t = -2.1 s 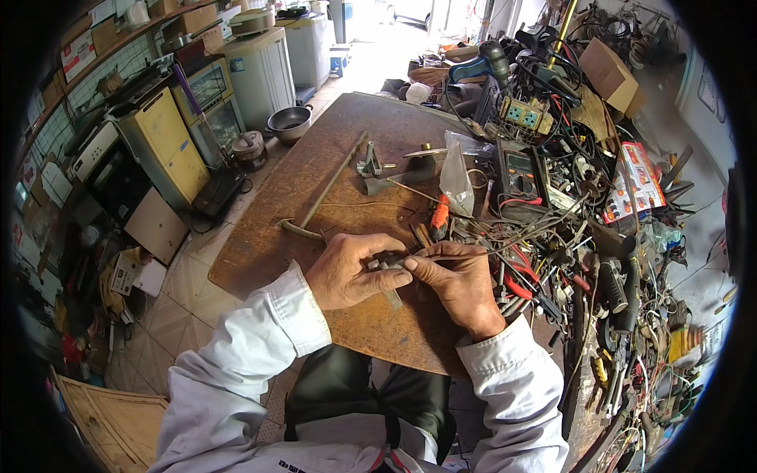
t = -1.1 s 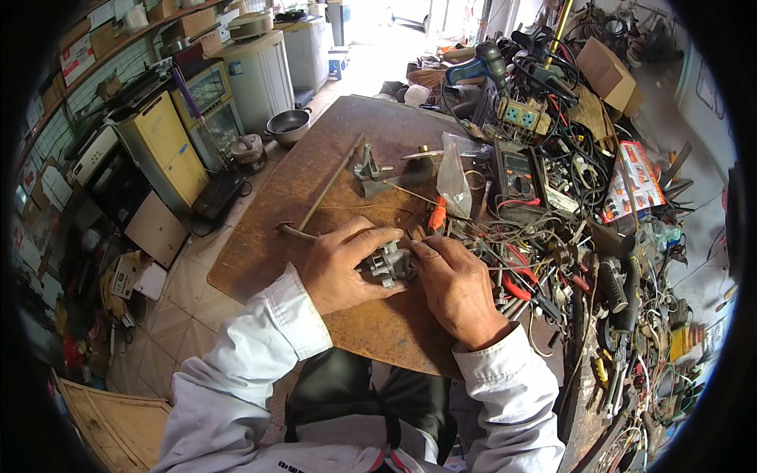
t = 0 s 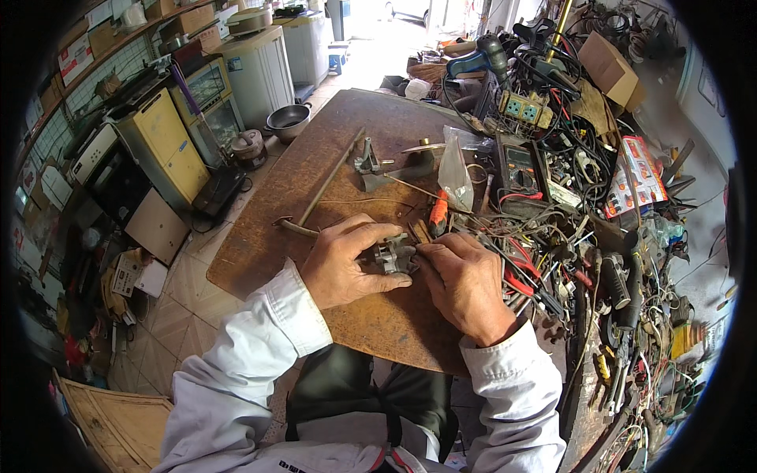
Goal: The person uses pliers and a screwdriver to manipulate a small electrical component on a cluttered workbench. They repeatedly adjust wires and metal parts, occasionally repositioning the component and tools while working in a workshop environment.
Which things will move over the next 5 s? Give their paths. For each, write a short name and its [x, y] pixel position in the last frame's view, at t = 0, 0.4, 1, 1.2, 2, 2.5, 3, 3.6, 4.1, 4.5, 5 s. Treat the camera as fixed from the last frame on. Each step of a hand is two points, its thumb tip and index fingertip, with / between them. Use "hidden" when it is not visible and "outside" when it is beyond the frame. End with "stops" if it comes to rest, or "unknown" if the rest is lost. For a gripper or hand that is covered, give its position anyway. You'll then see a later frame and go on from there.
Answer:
gray metal valve body: [393, 254] [387, 245] [366, 227] [367, 214] [340, 188] stops
thin thermocouple wire with metal tip: hidden hidden hidden hidden [493, 227] [503, 218] [368, 207] [358, 297] [378, 331] [340, 281] [335, 243]
small round metal collar: hidden hidden hidden hidden hidden hidden [359, 100] [457, 245] [455, 248] [449, 238] [450, 246]
left hand: [403, 283]/[397, 230] [403, 260]/[397, 238] [393, 232]/[376, 206] [391, 226]/[377, 195] [339, 202]/[325, 164] [404, 206]/[400, 180] [345, 131]/[363, 127] [440, 250]/[428, 266] [438, 251]/[444, 254] [440, 258]/[457, 216] [442, 262]/[441, 239]
right hand: [426, 264]/[425, 248] [428, 258]/[426, 249] [452, 234]/[446, 218] [450, 241]/[446, 224] [442, 268]/[447, 241] [454, 257]/[457, 231] [410, 323]/[397, 303] [474, 240]/[465, 215] [473, 244]/[458, 238] [463, 241]/[449, 241] [461, 252]/[466, 242]

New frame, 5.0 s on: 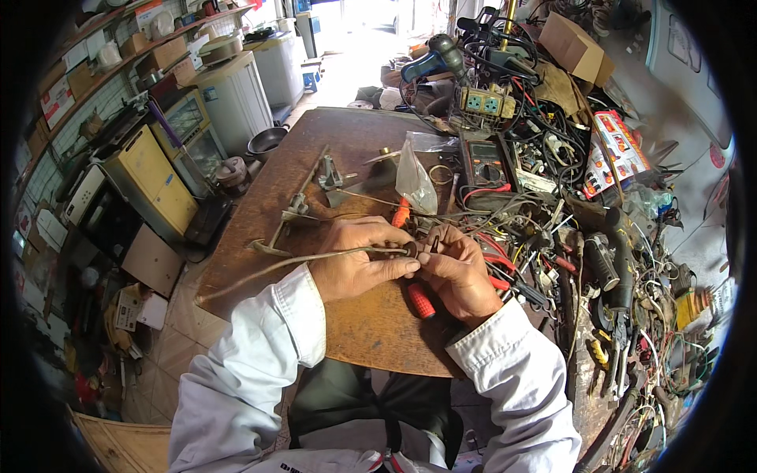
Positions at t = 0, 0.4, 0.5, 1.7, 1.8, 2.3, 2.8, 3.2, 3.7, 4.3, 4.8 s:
thin thermocouple wire with metal tip: [302, 259] [305, 221] [307, 217] [310, 193] [308, 201] [305, 205] [316, 189] [356, 184] [360, 173] [378, 161] [382, 163]
small round metal collar: [413, 250] [414, 242] [415, 241] [417, 236] [415, 239] [413, 240] [384, 210] [333, 171] [284, 155] [261, 153] hidden
left hand: [407, 266]/[404, 244] [417, 270]/[420, 222] [406, 262]/[419, 228] [407, 274]/[414, 225] [410, 277]/[414, 234] [410, 264]/[414, 219] [389, 228]/[387, 197] [342, 186]/[335, 164] [294, 169]/[293, 149] [263, 161]/[269, 142] [326, 182]/[320, 164]
right hand: [423, 254]/[428, 244] [426, 247]/[436, 245] [426, 245]/[438, 244] [434, 241]/[443, 239] [430, 243]/[439, 240] [430, 244]/[440, 240] [435, 241]/[440, 230] [451, 235]/[453, 223] [459, 230]/[463, 217] [470, 225]/[473, 216] [466, 228]/[469, 218]

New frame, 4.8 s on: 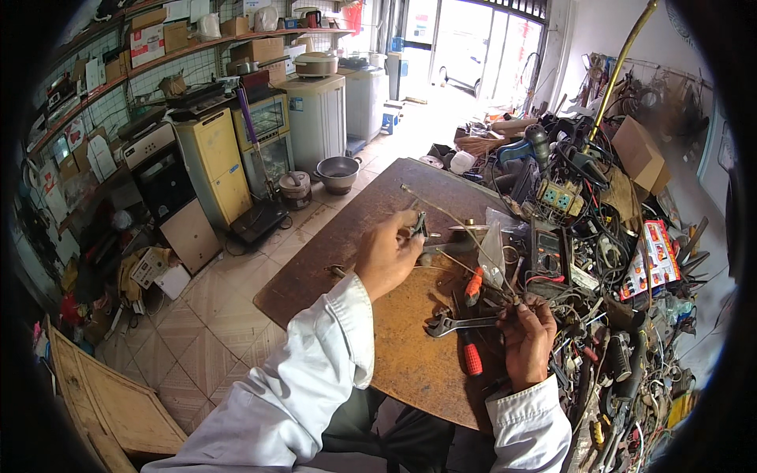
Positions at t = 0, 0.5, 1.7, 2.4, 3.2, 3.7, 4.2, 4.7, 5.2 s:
thin thermocouple wire with metal tip: [468, 233] [466, 237] [316, 245] [299, 269] [312, 271] [356, 262] [335, 270] [338, 286] [329, 284]
left hand: [419, 236]/[416, 217] [402, 216]/[419, 211] [304, 251]/[315, 235] [289, 274]/[301, 261] [303, 281]/[313, 267] [351, 272]/[354, 263] [407, 271]/[414, 260] [407, 296]/[412, 285] [406, 298]/[404, 297]
right hand: [523, 306]/[526, 298] [526, 306]/[537, 295] [494, 310]/[507, 287] [491, 313]/[502, 290] [487, 316]/[498, 293] [479, 323]/[483, 315] [482, 324]/[489, 320] [445, 362]/[458, 361] [442, 354]/[451, 352]

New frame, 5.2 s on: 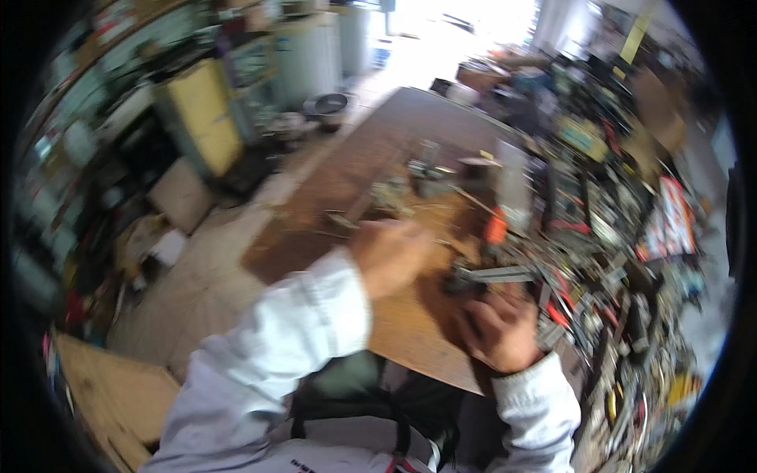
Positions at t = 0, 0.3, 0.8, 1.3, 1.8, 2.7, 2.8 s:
thin thermocouple wire with metal tip: [331, 233] [335, 226] [398, 233] [388, 215] [410, 224] [406, 302] [409, 308]
left hand: [421, 246]/[419, 245] [423, 243]/[422, 240] [481, 321]/[493, 310] [476, 315]/[496, 298] [317, 146]/[332, 116] [492, 216]/[498, 229] [495, 229]/[502, 242]
right hand: [463, 314]/[473, 313] [471, 316]/[480, 310] [521, 286]/[499, 289] [514, 301]/[500, 325] [499, 295]/[494, 319] [505, 282]/[501, 268] [508, 279]/[505, 263]

